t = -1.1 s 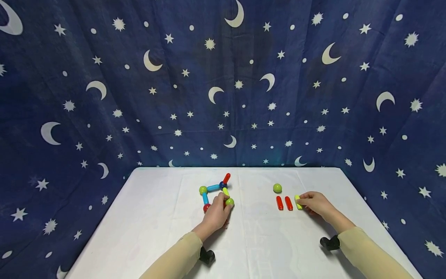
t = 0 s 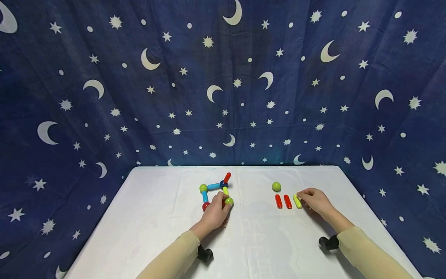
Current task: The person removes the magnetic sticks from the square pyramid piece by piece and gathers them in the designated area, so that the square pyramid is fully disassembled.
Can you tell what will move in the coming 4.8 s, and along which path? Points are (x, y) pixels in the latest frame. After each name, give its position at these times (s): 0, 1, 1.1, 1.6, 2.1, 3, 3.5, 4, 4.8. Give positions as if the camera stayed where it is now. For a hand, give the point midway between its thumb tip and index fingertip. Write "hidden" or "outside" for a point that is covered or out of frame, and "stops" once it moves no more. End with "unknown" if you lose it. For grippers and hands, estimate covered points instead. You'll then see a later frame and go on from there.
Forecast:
red magnetic stick: (227, 177) (247, 196) (246, 197) (241, 199) (244, 194) stops
dark blue magnetic ball: (224, 184) (243, 200) (243, 201) (238, 204) stops
light blue magnetic stick: (214, 187) (236, 194) stops
green magnetic ball: (203, 188) (227, 188) (229, 187) (237, 186) stops
light blue magnetic stick: (205, 197) (220, 195) (220, 193) (226, 186) stops
red magnetic ball: (206, 206) (213, 202) (212, 199) (216, 187) stops
green magnetic ball: (229, 201) (229, 215) (226, 214) (215, 204) stops
yellow-green magnetic stick: (226, 191) (238, 208) (236, 208) (230, 205) stops
left hand: (232, 203) (235, 218) (232, 216) (239, 206) stops
right hand: (302, 196) (247, 198) (246, 200) (240, 201) (245, 195) (248, 196) stops

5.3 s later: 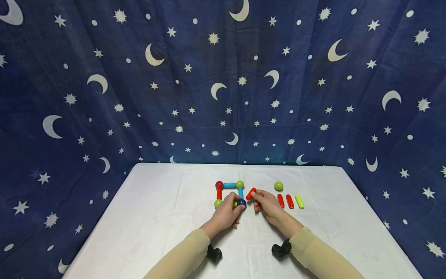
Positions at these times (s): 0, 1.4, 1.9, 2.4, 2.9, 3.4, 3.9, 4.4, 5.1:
red magnetic stick: (251, 194) (307, 201) stops
dark blue magnetic ball: (242, 204) (241, 204) (241, 204) (241, 203) (242, 204) (242, 202) (242, 202) (246, 201) (252, 198)
yellow-green magnetic stick: (235, 204) (234, 204) (235, 204) (235, 204) (234, 204) (234, 204) (234, 204) (230, 208) (221, 211)
left hand: (244, 205) (244, 205) (244, 206) (244, 206) (240, 205) (239, 206) (240, 206) (236, 211) (221, 202)
right hand: (253, 195) (312, 201) (311, 201) (312, 200) (285, 190) (244, 204) (244, 204) (247, 203) (253, 198)

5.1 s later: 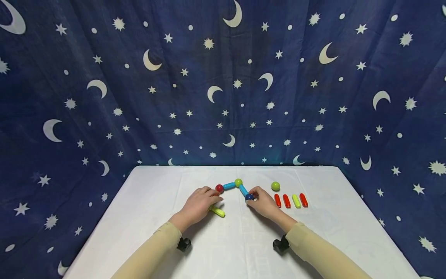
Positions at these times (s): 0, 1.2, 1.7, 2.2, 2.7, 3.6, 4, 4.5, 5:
dark blue magnetic ball: (249, 198) (239, 197) (238, 198) (239, 197) (238, 198) (284, 179) (284, 185) stops
light blue magnetic stick: (243, 191) (229, 199) (231, 198) (231, 198) (231, 198) (228, 202) stops
green magnetic ball: (238, 183) (218, 200) hidden hidden hidden (217, 200) stops
light blue magnetic stick: (229, 186) hidden (220, 215) stops
red magnetic ball: (220, 188) hidden (220, 224) stops
yellow-green magnetic stick: (219, 212) (248, 225) stops
left hand: (218, 203) (240, 220) (235, 198) (236, 200) (235, 202) (225, 204) stops
right hand: (250, 199) (241, 197) (240, 199) (241, 199) (241, 199) (287, 181) (289, 187) (288, 187) (286, 172)

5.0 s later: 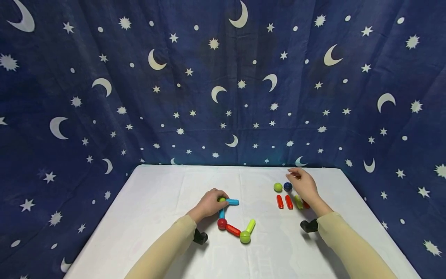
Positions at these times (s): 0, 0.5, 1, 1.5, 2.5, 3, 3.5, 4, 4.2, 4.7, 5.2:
light blue magnetic stick: (233, 202) (237, 203) (237, 203) (238, 200) (317, 188) (316, 200) stops
green magnetic ball: (222, 200) (227, 199) (227, 200) (227, 200) (227, 200) (227, 201) (228, 201) (227, 201) (229, 200) (240, 201) (241, 200)
light blue magnetic stick: (222, 214) (226, 214) (226, 214) (226, 214) (226, 214) (226, 215) (226, 215) (226, 214) (227, 213) (233, 208) (235, 206)
green magnetic ball: (245, 237) (244, 241) (244, 241) (243, 241) (244, 241) (243, 241) (243, 241) (243, 241) (241, 242) (233, 241) (230, 241)
yellow-green magnetic stick: (251, 226) (251, 231) (251, 231) (251, 231) (252, 232) (251, 232) (252, 231) (252, 232) (250, 233) (245, 238) (243, 239)
right hand: (289, 173) (241, 204) (238, 206) (239, 203) (320, 191) (320, 201) (319, 201) (322, 198) (323, 188) (272, 187) (243, 201)

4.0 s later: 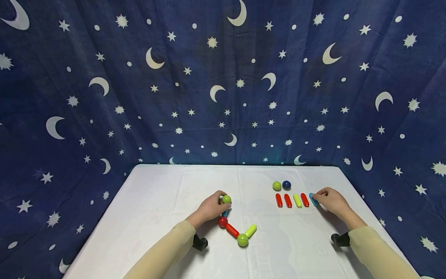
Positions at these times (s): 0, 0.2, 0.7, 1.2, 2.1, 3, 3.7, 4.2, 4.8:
green magnetic ball: (226, 200) (228, 199) (239, 200) (240, 200) (241, 200) (253, 185) (297, 175) (297, 182) (296, 184)
light blue magnetic stick: (226, 213) (227, 212) (232, 208) stops
red magnetic stick: (233, 231) (231, 231) (228, 227) (226, 226) stops
green magnetic ball: (242, 240) (240, 241) (232, 240) (229, 240) (226, 238) stops
yellow-green magnetic stick: (251, 231) (250, 232) (245, 237) (242, 238) (239, 238) stops
left hand: (230, 202) (231, 201) (238, 201) (237, 205) stops
right hand: (320, 196) (321, 186) (271, 186) (242, 200) (242, 202) (255, 186) (300, 175) (301, 183) (300, 184)

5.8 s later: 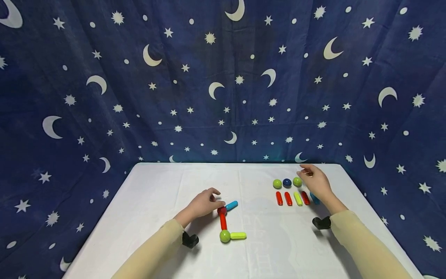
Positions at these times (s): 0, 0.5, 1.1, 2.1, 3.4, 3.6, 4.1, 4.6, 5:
light blue magnetic stick: (231, 205) (233, 205) (241, 205) (251, 196) (325, 195) (325, 196) (324, 197) (324, 197) hidden
red magnetic ball: (222, 211) (223, 209) (231, 204) stops
red magnetic stick: (223, 222) (224, 222) (225, 216) (226, 215) (226, 215) (226, 215) (226, 215) (225, 217) (228, 212)
green magnetic ball: (225, 236) (225, 236) (220, 225) stops
yellow-green magnetic stick: (238, 236) (238, 236) (230, 232) (230, 232) (231, 232) (231, 232) (231, 232) (230, 233) (227, 232)
left hand: (224, 201) (226, 211) (236, 205) (236, 205) (236, 206) (235, 206) (235, 205) (234, 205) (231, 213)
right hand: (302, 170) (252, 191) (241, 207) (251, 195) (329, 194) (329, 195) (328, 195) (331, 185) (293, 178)

